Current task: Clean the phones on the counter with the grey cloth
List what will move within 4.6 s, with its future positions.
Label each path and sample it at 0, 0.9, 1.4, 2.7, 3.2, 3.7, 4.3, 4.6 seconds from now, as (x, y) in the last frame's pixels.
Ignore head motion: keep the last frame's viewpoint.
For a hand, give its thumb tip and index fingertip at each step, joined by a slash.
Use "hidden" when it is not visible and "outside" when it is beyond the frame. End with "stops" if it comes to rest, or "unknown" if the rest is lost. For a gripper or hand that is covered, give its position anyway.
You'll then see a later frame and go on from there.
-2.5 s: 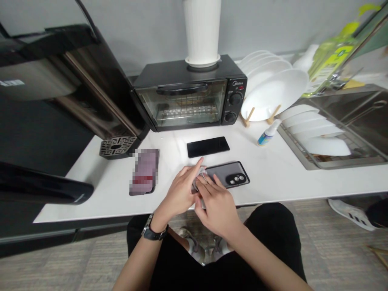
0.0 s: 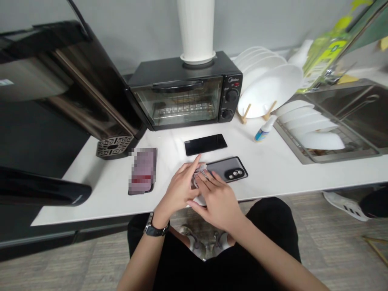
grey cloth: (200, 176) (199, 176) (235, 173) (203, 177) (229, 166) (213, 180) (199, 178) (223, 177)
left hand: (202, 184)/(202, 153) (199, 185)/(202, 154) (211, 190)/(211, 158) (204, 187)/(205, 155) (210, 190)/(209, 156) (209, 190)/(207, 157) (205, 186)/(205, 155) (210, 191)/(207, 158)
right hand: (187, 201)/(194, 178) (190, 202)/(194, 180) (225, 189)/(232, 167) (202, 199)/(197, 183) (220, 181)/(224, 165) (215, 198)/(210, 185) (193, 193)/(198, 175) (229, 190)/(223, 180)

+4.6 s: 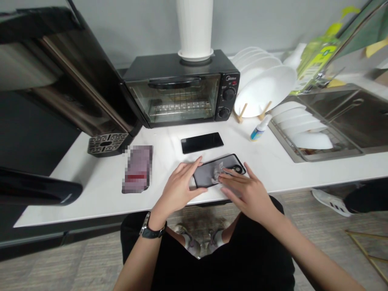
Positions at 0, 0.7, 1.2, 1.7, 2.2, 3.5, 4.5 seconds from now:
grey cloth: (219, 175) (227, 166) (210, 171) (200, 175) (216, 161) (229, 158) (238, 162)
left hand: (207, 189)/(204, 156) (207, 189)/(204, 155) (206, 188)/(203, 155) (204, 187)/(203, 154) (205, 187)/(201, 153) (206, 189)/(203, 154) (204, 181)/(195, 162)
right hand: (225, 188)/(219, 179) (220, 180)/(222, 165) (202, 194)/(208, 173) (199, 200)/(200, 180) (205, 177)/(206, 167) (221, 180)/(222, 167) (250, 159)/(243, 170)

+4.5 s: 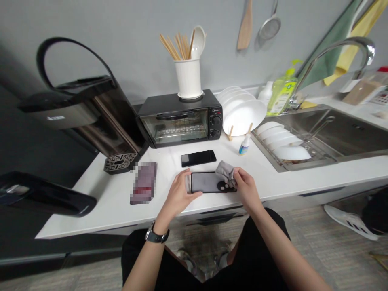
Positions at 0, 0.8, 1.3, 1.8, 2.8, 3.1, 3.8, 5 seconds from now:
grey cloth: (226, 172) (190, 180) (217, 175) (225, 172) (216, 172) (201, 177) (209, 167) (191, 180)
left hand: (200, 191)/(192, 175) (193, 191)/(195, 194) (197, 188)/(200, 186) (197, 188)/(201, 185) (197, 189)/(202, 185) (189, 194)/(195, 198) (194, 189)/(199, 187) (192, 189)/(193, 197)
right hand: (233, 169)/(231, 179) (192, 192)/(187, 180) (215, 177)/(214, 176) (221, 175)/(225, 173) (221, 170)/(216, 173) (185, 195)/(181, 180) (194, 184)/(197, 173) (191, 179)/(191, 182)

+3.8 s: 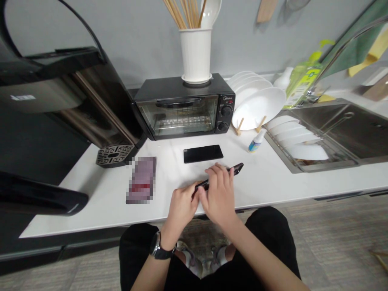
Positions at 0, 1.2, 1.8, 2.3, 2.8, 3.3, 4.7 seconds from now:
grey cloth: (217, 166) (196, 180) (233, 162) (206, 174) (230, 170) (198, 178) (232, 165)
left hand: (198, 189)/(204, 186) (196, 188)/(196, 198) (201, 186)/(203, 185) (198, 190)/(201, 191) (202, 188)/(205, 186) (195, 191)/(196, 196) (202, 186)/(202, 187)
right hand: (200, 185)/(203, 171) (197, 180)/(197, 182) (237, 167)/(236, 169) (203, 197)/(196, 181) (225, 184)/(231, 168) (183, 218)/(187, 184) (240, 171)/(236, 162)

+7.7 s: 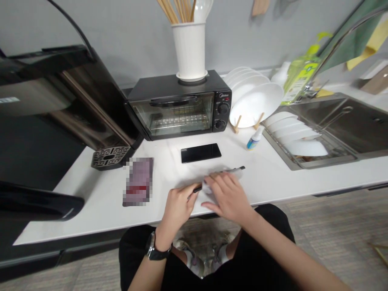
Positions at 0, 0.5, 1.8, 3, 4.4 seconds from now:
grey cloth: (217, 179) (214, 180) (212, 174) (224, 175) (216, 178)
left hand: (195, 191)/(201, 189) (191, 191)/(194, 197) (194, 186)/(196, 195) (198, 190)/(204, 186) (191, 193)/(195, 198)
right hand: (202, 203)/(205, 178) (177, 217)/(179, 183) (176, 203)/(185, 180) (219, 186)/(223, 174) (179, 212)/(179, 186)

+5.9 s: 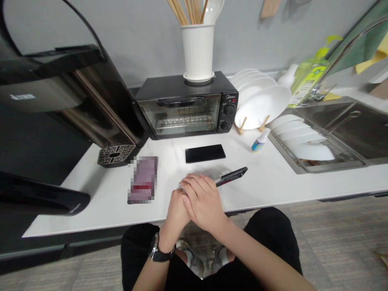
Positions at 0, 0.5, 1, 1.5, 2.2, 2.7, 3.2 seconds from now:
grey cloth: (216, 179) (226, 169) (203, 182) (233, 170) (242, 166) (224, 172) (221, 176)
left hand: (193, 192)/(197, 197) (204, 187)/(205, 188) (198, 189)/(200, 195) (198, 188)/(203, 191) (201, 188)/(206, 187) (203, 187)/(206, 187) (195, 191)/(199, 197)
right hand: (182, 194)/(180, 185) (233, 164)/(226, 170) (207, 183)/(205, 175) (202, 179)/(196, 176) (213, 178)/(208, 178) (219, 173)/(220, 171) (186, 198)/(184, 177)

